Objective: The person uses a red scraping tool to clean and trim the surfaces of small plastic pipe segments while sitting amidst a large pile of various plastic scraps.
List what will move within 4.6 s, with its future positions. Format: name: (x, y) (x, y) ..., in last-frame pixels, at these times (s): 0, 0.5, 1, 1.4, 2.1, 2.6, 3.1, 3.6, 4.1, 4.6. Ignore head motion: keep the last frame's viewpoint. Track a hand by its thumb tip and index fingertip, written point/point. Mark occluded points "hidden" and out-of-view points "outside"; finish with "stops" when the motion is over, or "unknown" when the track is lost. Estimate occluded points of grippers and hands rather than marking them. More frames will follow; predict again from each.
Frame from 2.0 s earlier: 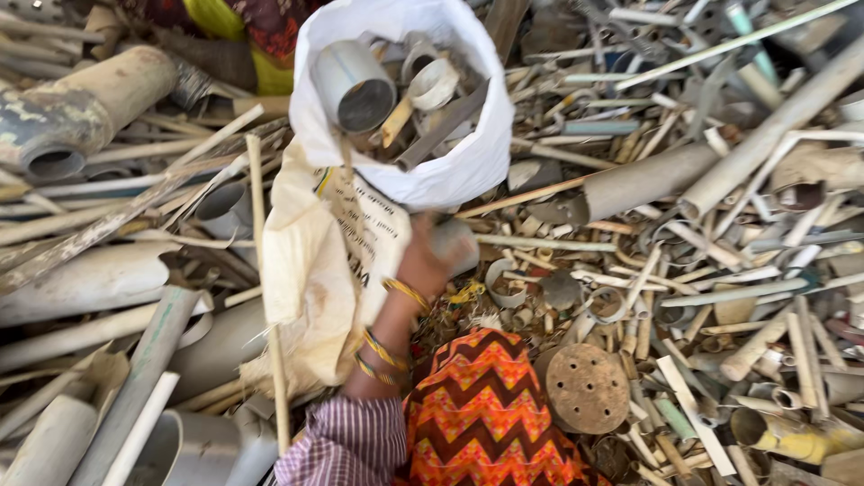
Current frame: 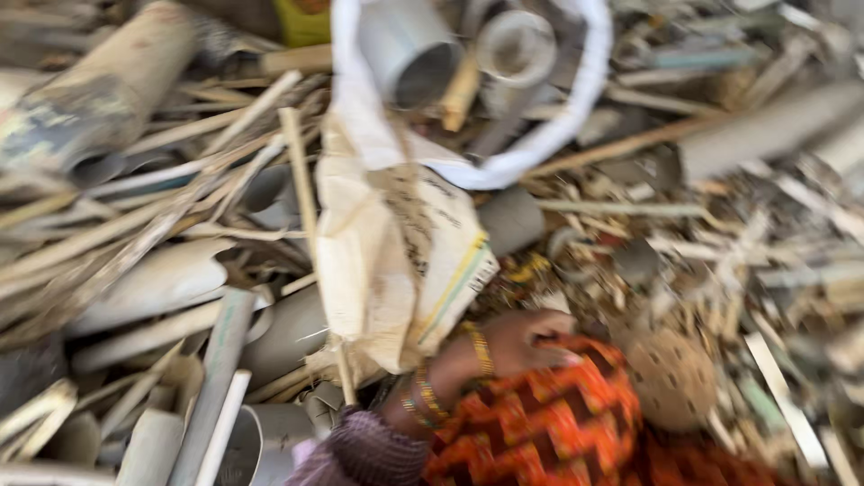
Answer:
red-bladed scraping tool: hidden hidden outside outside outside outside outside (778, 442) (688, 422) (723, 458)
short pale green pipe segment: (760, 402) (760, 402) (760, 402) (760, 402) (760, 402) (760, 402) (747, 360) (736, 397) (704, 422) outside
left hand: (573, 363)/(573, 324) (560, 388)/(565, 347) (587, 401)/(595, 358) (626, 425)/(639, 382) (694, 388)/(699, 384) (665, 397)/(685, 389) (677, 331)/(670, 314) (657, 369)/(660, 373) (641, 377)/(637, 391) (661, 409)/(658, 427)

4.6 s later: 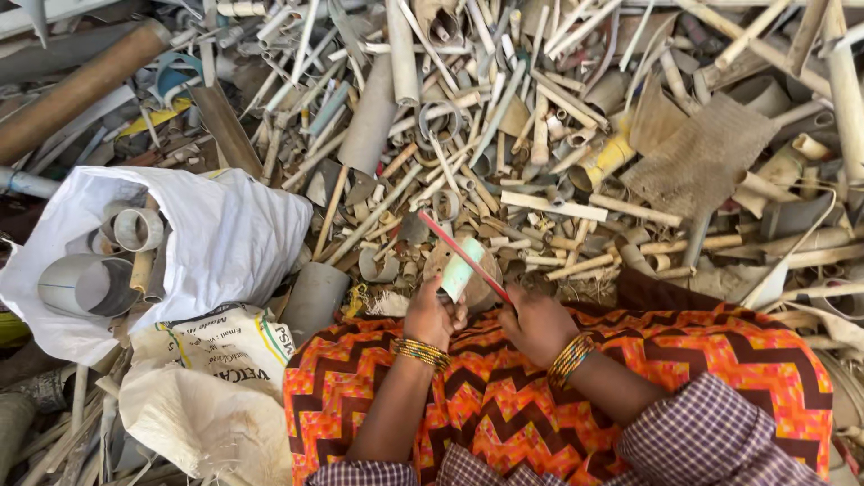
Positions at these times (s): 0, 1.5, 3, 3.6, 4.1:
red-bladed scraping tool: (473, 263) (452, 280) hidden (467, 270) (458, 284)
right hand: (503, 309)/(510, 300) (484, 299)/(482, 287) (483, 284)/(486, 279) (483, 282)/(485, 280) (480, 292)/(481, 282)

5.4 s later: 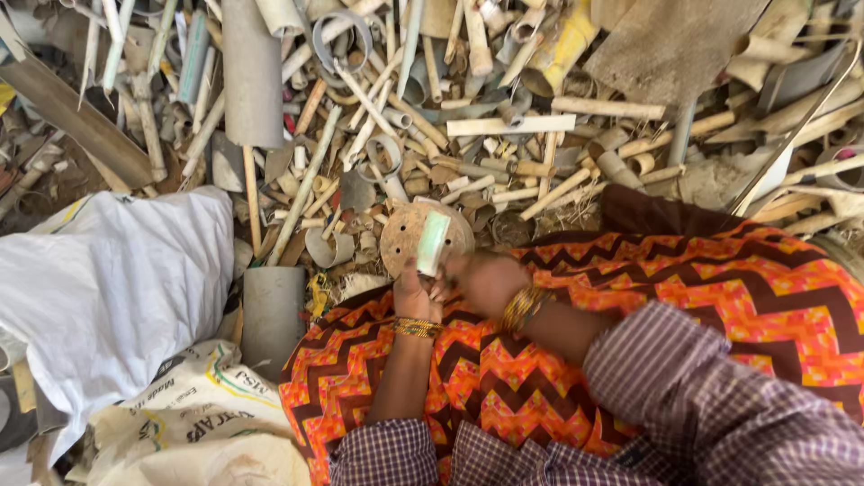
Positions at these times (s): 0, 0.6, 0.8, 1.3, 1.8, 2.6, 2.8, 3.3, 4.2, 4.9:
red-bladed scraping tool: hidden (432, 265) (429, 272) (439, 239) (446, 232) (431, 222) (422, 261) (429, 255) (428, 209) (434, 251)
right hand: (472, 279)/(465, 256) (466, 264)/(461, 254) (463, 275)/(457, 264) (460, 261)/(459, 249) (465, 260)/(461, 253) (462, 248)/(466, 240) (453, 271)/(451, 264) (454, 265)/(454, 261) (470, 249)/(476, 241) (460, 255)/(460, 246)

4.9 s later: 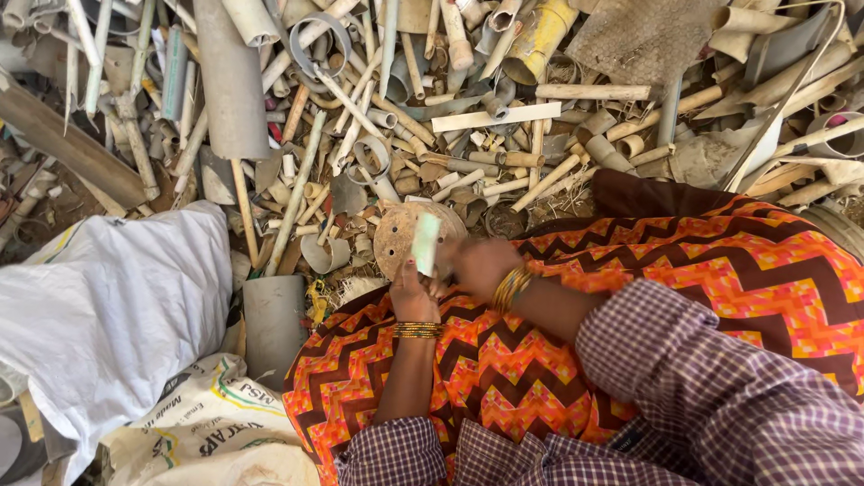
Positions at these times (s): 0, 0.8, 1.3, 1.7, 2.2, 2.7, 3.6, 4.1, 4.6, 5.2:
red-bladed scraping tool: (429, 254) (427, 217) (424, 219) (427, 226) (458, 192) (520, 174) (514, 176) (555, 188) (531, 146) (434, 207)
short pale green pipe segment: (425, 243) (430, 244) (433, 239) (440, 245) (453, 244) (481, 225) (487, 217) (417, 213) (443, 200) (411, 208)
left hand: (407, 257)/(422, 254) (411, 259)/(426, 251) (414, 252)/(430, 247) (422, 251)/(435, 260) (433, 257)/(446, 253) (461, 229)/(472, 234) (496, 229)/(469, 211) (423, 216)/(396, 210) (460, 207)/(416, 197) (413, 218)/(409, 217)
right hand: (455, 256)/(454, 247) (468, 254)/(468, 244) (457, 250)/(459, 239) (454, 249)/(458, 241) (491, 230)/(498, 227) (504, 200)/(511, 218) (512, 195)/(513, 208) (542, 210)/(540, 207) (529, 189)/(521, 165) (463, 248)/(446, 202)

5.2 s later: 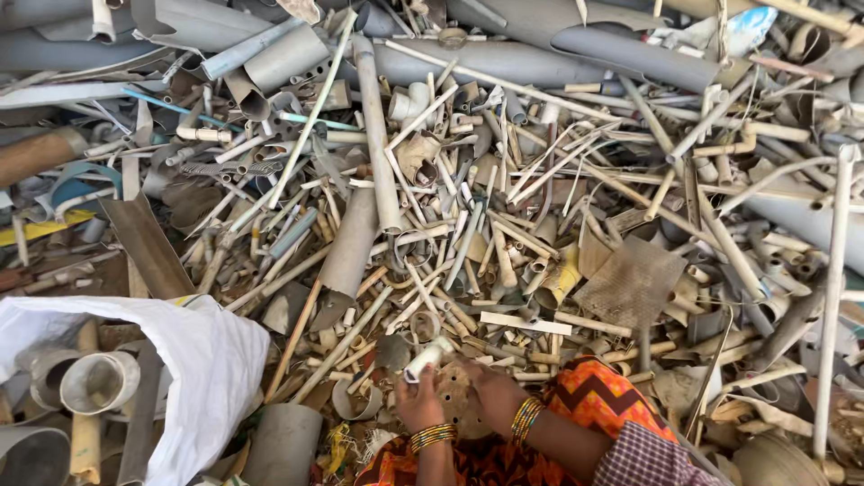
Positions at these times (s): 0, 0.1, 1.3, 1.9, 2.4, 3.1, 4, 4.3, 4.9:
red-bladed scraping tool: (456, 356) (443, 371) (448, 356) (444, 368) (462, 335) (457, 377) (470, 334) (452, 364) (440, 364)
short pale green pipe segment: (425, 360) (416, 370) (423, 370) (421, 366) (428, 382) (434, 376) (436, 374) (451, 389) (420, 395)
left hand: (428, 367)/(418, 370) (414, 377)/(410, 377) (426, 380)/(419, 382) (420, 378)/(412, 380) (430, 393)/(411, 389) (439, 392)/(420, 385) (441, 387)/(422, 382) (452, 392)/(441, 384) (412, 395)/(423, 397)
right hand: (471, 394)/(465, 356) (454, 410)/(451, 364) (452, 378)/(460, 374) (452, 388)/(454, 375) (474, 372)/(474, 367) (465, 390)/(468, 383) (477, 368)/(486, 369) (469, 409)/(473, 398) (459, 400)/(469, 408)

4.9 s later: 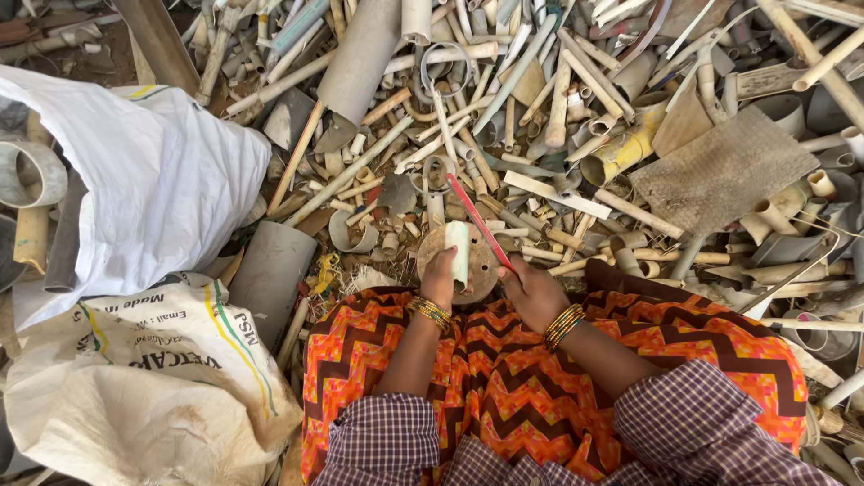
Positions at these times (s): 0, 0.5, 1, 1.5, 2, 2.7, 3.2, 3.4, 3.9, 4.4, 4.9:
red-bladed scraping tool: (483, 229) (479, 262) (516, 197) (498, 249) (493, 250) (521, 207) (581, 158) (574, 157) (469, 216) (468, 232) (466, 247)
short pale green pipe segment: (456, 252) (467, 262) (473, 260) (473, 263) (477, 260) (480, 262) (452, 239) (449, 227) (450, 247) (473, 257) (463, 239)
left hand: (448, 251)/(459, 254) (454, 254)/(472, 265) (455, 252)/(476, 266) (457, 252)/(461, 256) (463, 259)/(462, 259) (460, 254)/(468, 266) (449, 233)/(447, 238) (461, 238)/(435, 223) (458, 244)/(440, 238) (469, 244)/(472, 242) (463, 268)/(453, 232)
right hand: (497, 273)/(507, 281) (498, 278)/(502, 270) (531, 238)/(536, 237) (503, 268)/(507, 261) (504, 271)/(512, 265) (528, 246)/(531, 243) (553, 196)/(552, 175) (550, 174)/(553, 152) (494, 261)/(489, 231) (494, 273)/(483, 236) (492, 291)/(494, 271)

